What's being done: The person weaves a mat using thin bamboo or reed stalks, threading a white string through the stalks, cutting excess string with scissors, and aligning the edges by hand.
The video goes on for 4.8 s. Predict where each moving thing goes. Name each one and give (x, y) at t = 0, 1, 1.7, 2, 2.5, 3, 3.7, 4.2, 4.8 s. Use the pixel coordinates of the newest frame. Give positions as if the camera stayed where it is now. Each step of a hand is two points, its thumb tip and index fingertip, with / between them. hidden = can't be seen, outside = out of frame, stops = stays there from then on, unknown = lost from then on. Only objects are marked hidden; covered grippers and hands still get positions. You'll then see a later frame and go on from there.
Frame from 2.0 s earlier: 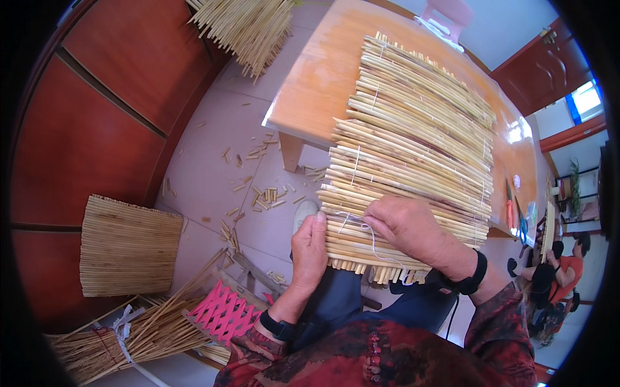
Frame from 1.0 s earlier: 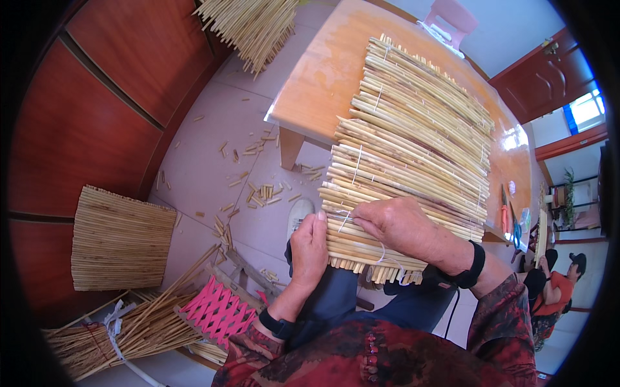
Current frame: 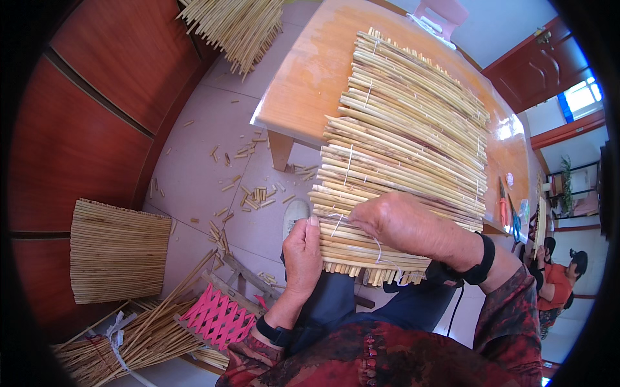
right hand: (361, 225)/(364, 225) (357, 230)/(355, 224) (357, 229)/(355, 224) (353, 227)/(350, 221) (355, 225)/(355, 222) (363, 223)/(358, 218) (364, 223)/(356, 216) stops

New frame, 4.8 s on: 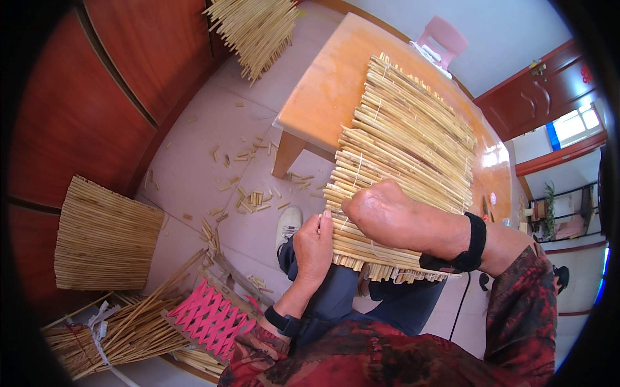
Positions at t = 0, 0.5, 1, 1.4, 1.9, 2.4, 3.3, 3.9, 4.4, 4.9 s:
white string: hidden hidden hidden (399, 241) (392, 243) (377, 243) (371, 247) (373, 246) hidden hidden
long metal needle: hidden hidden hidden hidden (392, 226) (358, 216) (346, 219) hidden hidden hidden
left hand: (326, 215)/(323, 230) (326, 214)/(323, 228) (328, 214)/(324, 226) (327, 212)/(326, 224) (321, 215)/(321, 226) (325, 243)/(324, 237) (328, 239)/(330, 239) (330, 240)/(329, 235) (330, 239)/(331, 238) (332, 234)/(334, 238)
right hand: (364, 217)/(360, 215) (353, 214)/(350, 210) (358, 224)/(354, 219) (422, 194)/(426, 193) (400, 229)/(393, 227) (370, 225)/(366, 220) (363, 228)/(357, 223) (365, 227)/(359, 223) (360, 230)/(357, 224) (357, 222)/(355, 215)

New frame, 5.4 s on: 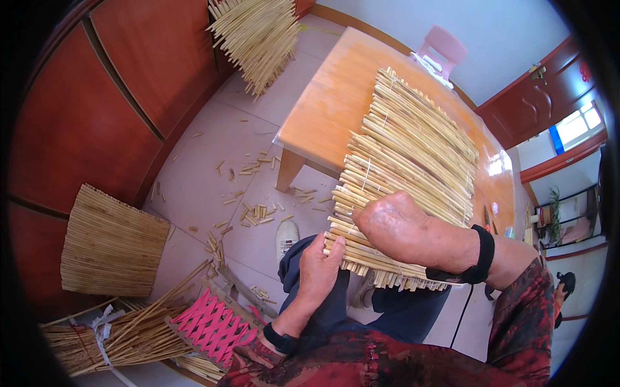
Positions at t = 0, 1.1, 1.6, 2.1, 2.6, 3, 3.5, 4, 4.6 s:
large woven reed mat: (412, 177) (410, 178) (420, 188) (503, 201) (518, 306) (456, 257) (437, 248) (464, 266) (469, 263)
left hand: (341, 239)/(340, 240) (347, 247)/(344, 247) (344, 243)/(343, 242) (438, 262)/(432, 254) (473, 383)/(474, 380) (404, 350)/(417, 337) (388, 338)/(399, 329) (403, 338)/(419, 328) (408, 335)/(422, 324)
right hand: (375, 224)/(372, 219) (360, 236)/(359, 224) (356, 231)/(360, 212) (502, 207)/(492, 182) (516, 309)/(516, 289) (445, 288)/(438, 276) (430, 291)/(427, 281) (406, 318)/(404, 313) (407, 315)/(407, 307)

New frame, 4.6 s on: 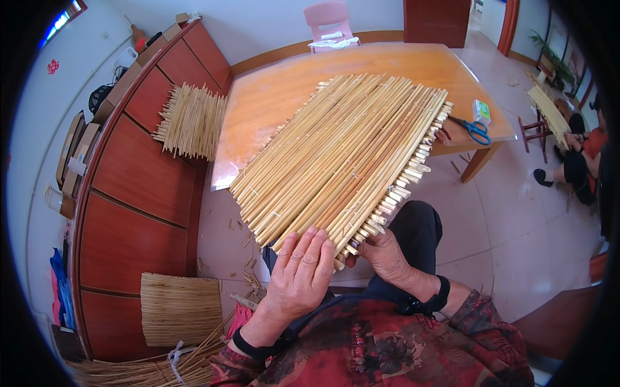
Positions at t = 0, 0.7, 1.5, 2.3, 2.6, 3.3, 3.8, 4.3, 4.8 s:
large woven reed mat: (341, 163) (336, 166) (325, 166) (318, 164) (313, 170) (313, 169) (322, 166) stops
white string: hidden hidden hidden (411, 102) (355, 194) (275, 175) (276, 140) (264, 150) (320, 131)
long metal needle: hidden (364, 252) (348, 251) (338, 237) (334, 232) (245, 95) (262, 81) hidden hidden
right hand: (350, 246)/(342, 239) (361, 258)/(356, 250) (350, 249)/(351, 241) outside (344, 239)/(338, 229) (334, 73)/(332, 75) (317, 40)/(311, 49) (315, 31)/(308, 41) (347, 44)/(344, 52)

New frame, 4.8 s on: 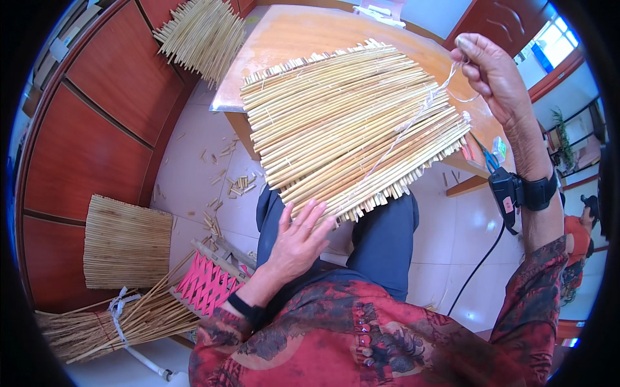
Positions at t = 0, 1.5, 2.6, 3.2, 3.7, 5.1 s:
large woven reed mat: (351, 128) (340, 130) stops
left hand: (321, 241)/(330, 219) (320, 222)/(326, 214) stops
right hand: (466, 40)/(454, 43) (358, 216)/(348, 214) (357, 213)/(349, 212) (354, 212)/(346, 212) (350, 219)/(350, 215) (351, 219)/(353, 216)

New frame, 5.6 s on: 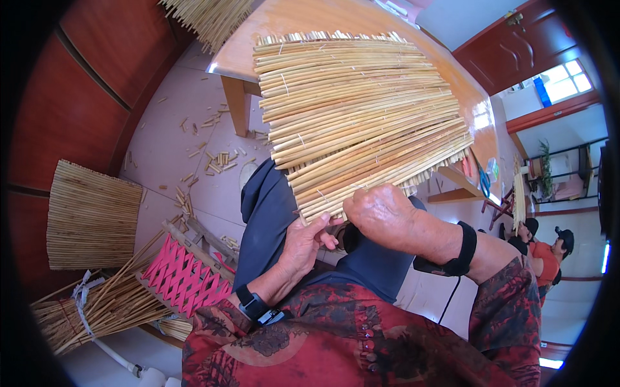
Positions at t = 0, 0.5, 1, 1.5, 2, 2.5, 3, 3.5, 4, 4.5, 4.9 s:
large woven reed mat: (360, 116) (361, 116) (360, 117) (360, 117) (360, 115) (359, 113) (380, 125) (380, 117) (384, 112) (421, 149) (425, 155)
white string: hidden hidden hidden hidden (399, 190) (392, 193) (405, 191) (419, 175) (412, 138) (428, 158) (428, 158)
left hand: (325, 214)/(331, 209) (325, 213)/(330, 206) (325, 213)/(330, 206) (325, 211)/(329, 204) (324, 213)/(328, 212) (323, 213)/(328, 214) (314, 239)/(313, 229) (308, 219)/(321, 199) (311, 219)/(327, 199) (352, 228)/(371, 215) (360, 229)/(377, 215)
right hand: (356, 218)/(361, 212) (358, 215)/(361, 209) (354, 215)/(357, 209) (351, 218)/(356, 215) (345, 219)/(349, 214) (337, 220)/(341, 205) (382, 225)/(381, 206) (482, 126)/(480, 117) (466, 121)/(464, 111) (359, 215)/(354, 210) (354, 205)/(350, 200)

